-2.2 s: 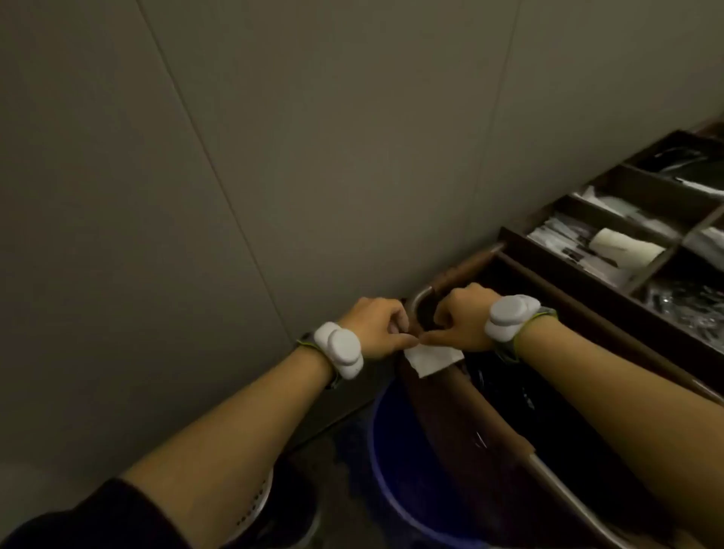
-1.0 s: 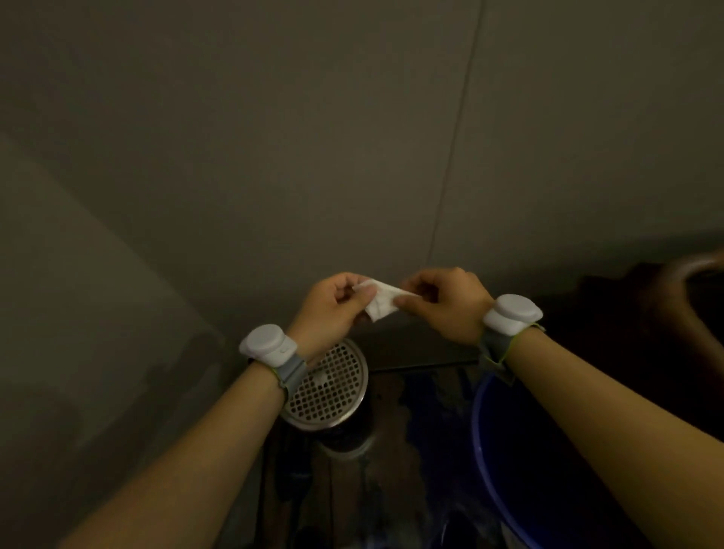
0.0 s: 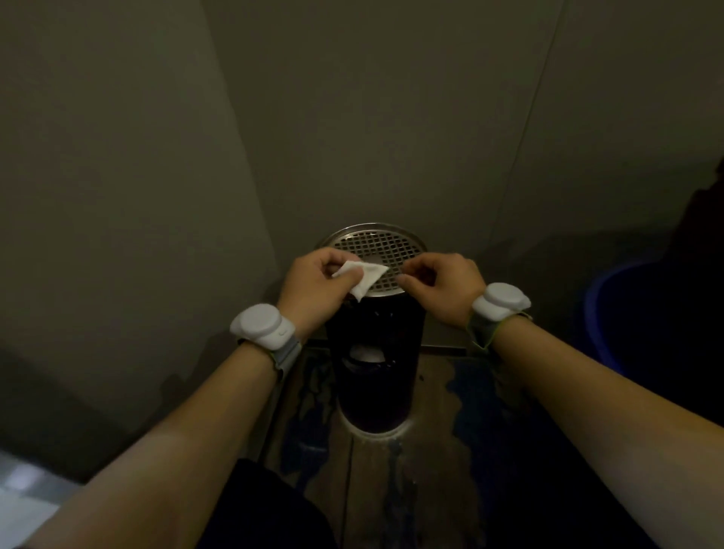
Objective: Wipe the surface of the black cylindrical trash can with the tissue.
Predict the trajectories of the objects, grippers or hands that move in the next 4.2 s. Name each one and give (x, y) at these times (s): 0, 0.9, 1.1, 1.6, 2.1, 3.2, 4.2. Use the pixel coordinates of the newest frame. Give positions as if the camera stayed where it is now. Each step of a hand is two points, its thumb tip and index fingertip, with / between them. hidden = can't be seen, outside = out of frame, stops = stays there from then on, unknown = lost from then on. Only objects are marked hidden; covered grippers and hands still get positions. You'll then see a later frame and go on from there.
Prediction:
white folded tissue: (362, 276) (341, 308) (346, 308) (350, 314) (359, 309) (337, 305) (375, 315)
left hand: (360, 270)/(362, 263) (339, 304)/(336, 303) (338, 304)/(332, 300) (348, 313)/(339, 306) (358, 309)/(349, 303) (334, 304)/(329, 298) (375, 314)/(368, 312)
right hand: (398, 276)/(401, 270) (377, 339)/(384, 339) (381, 330)/(391, 329) (399, 304)/(389, 310) stops

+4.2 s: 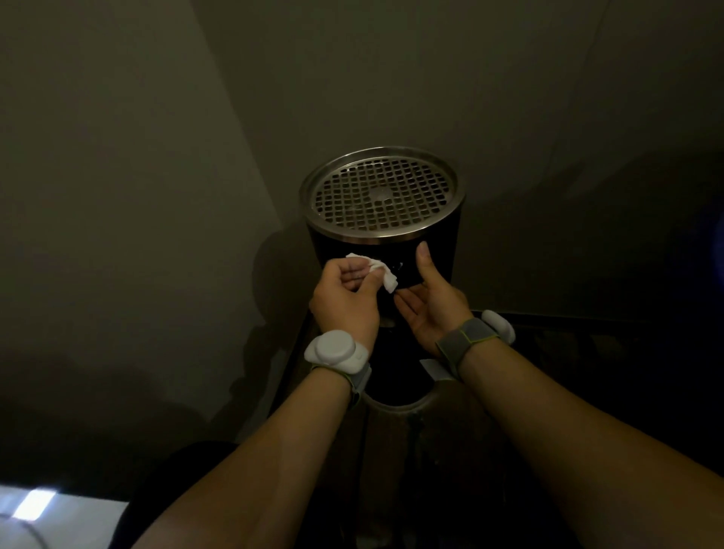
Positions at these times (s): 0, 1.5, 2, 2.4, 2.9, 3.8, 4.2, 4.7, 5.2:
white folded tissue: (377, 269) (355, 276) (388, 272) (401, 266) (374, 256) (365, 278) (395, 271) (365, 257) (352, 283)
left hand: (378, 269)/(366, 265) (356, 276)/(348, 275) (388, 272)/(382, 277) (402, 266)/(398, 272) (371, 255)/(369, 261) (360, 276)/(356, 279) (393, 268)/(389, 275) (359, 254)/(354, 257) (346, 282)/(342, 281)

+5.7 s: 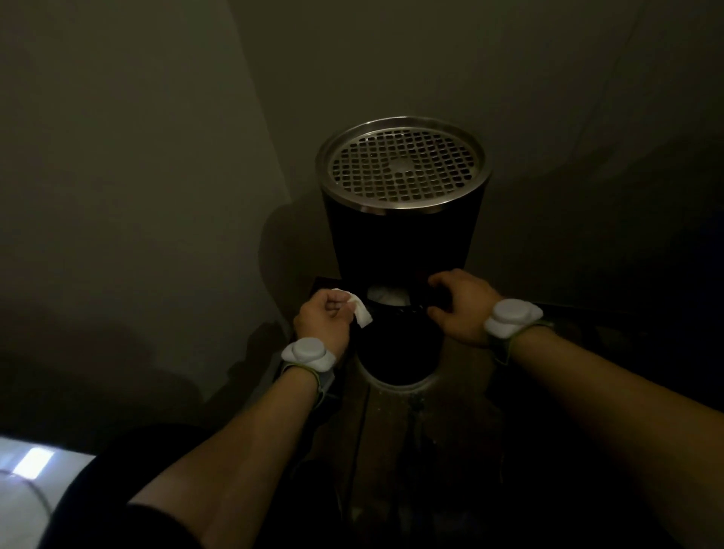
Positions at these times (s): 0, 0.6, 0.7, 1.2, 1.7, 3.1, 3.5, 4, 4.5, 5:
white folded tissue: (356, 306) (359, 304) (360, 302) (354, 302) (360, 310) (362, 307) (360, 311) (381, 324) (399, 319) (399, 312)
left hand: (352, 306)/(351, 302) (357, 304)/(356, 300) (357, 302)/(356, 297) (350, 303)/(346, 296) (355, 317)/(349, 309) (361, 309)/(359, 305) (363, 322)/(363, 322) (387, 326)/(379, 329) (401, 319)/(398, 328) (397, 312)/(394, 320)
right hand: (428, 310)/(429, 278) (435, 323)/(430, 298) (435, 321)/(432, 300) (435, 321)/(432, 301) (434, 317)/(431, 300) (435, 319)/(435, 311) (437, 317)/(437, 309) (439, 323)/(434, 306) (438, 306)/(435, 299) (439, 313)/(434, 303)

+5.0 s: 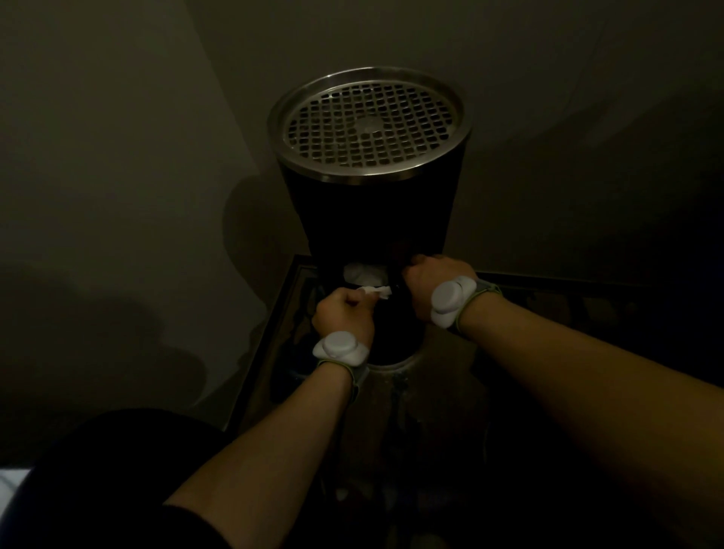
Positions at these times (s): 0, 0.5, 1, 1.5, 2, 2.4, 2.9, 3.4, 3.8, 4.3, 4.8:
white folded tissue: (374, 292) (356, 287) (360, 299) (394, 295) (394, 290) (382, 289) (357, 287) (334, 285) (358, 303) (382, 301) (376, 290)
left hand: (372, 292)/(369, 301) (348, 293)/(348, 292) (358, 300)/(355, 307) (391, 290)/(392, 304) (390, 286)/(390, 299) (377, 290)/(373, 300) (352, 294)/(350, 293) (330, 294)/(333, 290) (353, 309)/(359, 311) (376, 299)/(376, 297) (366, 286)/(371, 283)
right hand: (418, 291)/(413, 280) (420, 298)/(415, 286) (419, 299)/(414, 285) (418, 289)/(412, 279) (417, 286)/(413, 277) (420, 295)/(416, 285) (421, 297)/(415, 285) (421, 294)/(416, 285) (417, 294)/(414, 287) (407, 299)/(403, 279) (386, 294)/(383, 284)

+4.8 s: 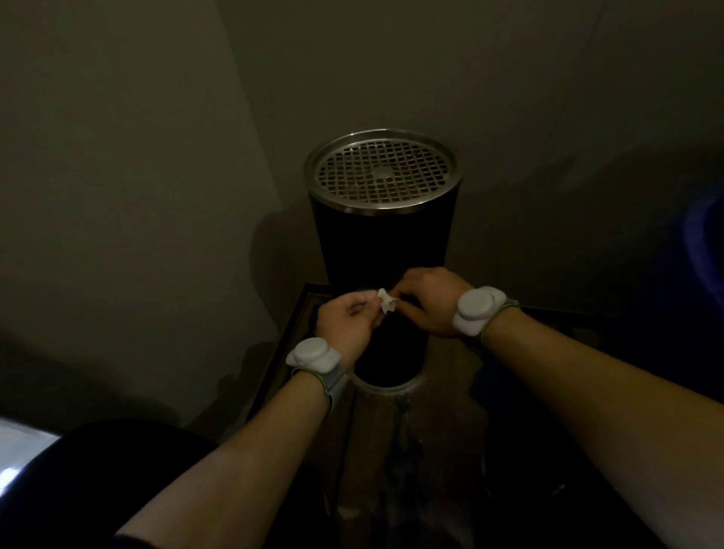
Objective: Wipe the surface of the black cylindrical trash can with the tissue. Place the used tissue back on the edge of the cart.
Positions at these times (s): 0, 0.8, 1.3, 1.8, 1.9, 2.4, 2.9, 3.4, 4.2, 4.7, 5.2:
white folded tissue: (386, 301) (372, 244) (399, 115) outside outside hidden hidden hidden hidden hidden hidden
left hand: (377, 298)/(381, 296) (352, 243)/(353, 227) (365, 109)/(368, 85) outside outside unknown
right hand: (394, 303)/(392, 296) (396, 218)/(389, 223) (431, 57)/(423, 72) outside outside unknown

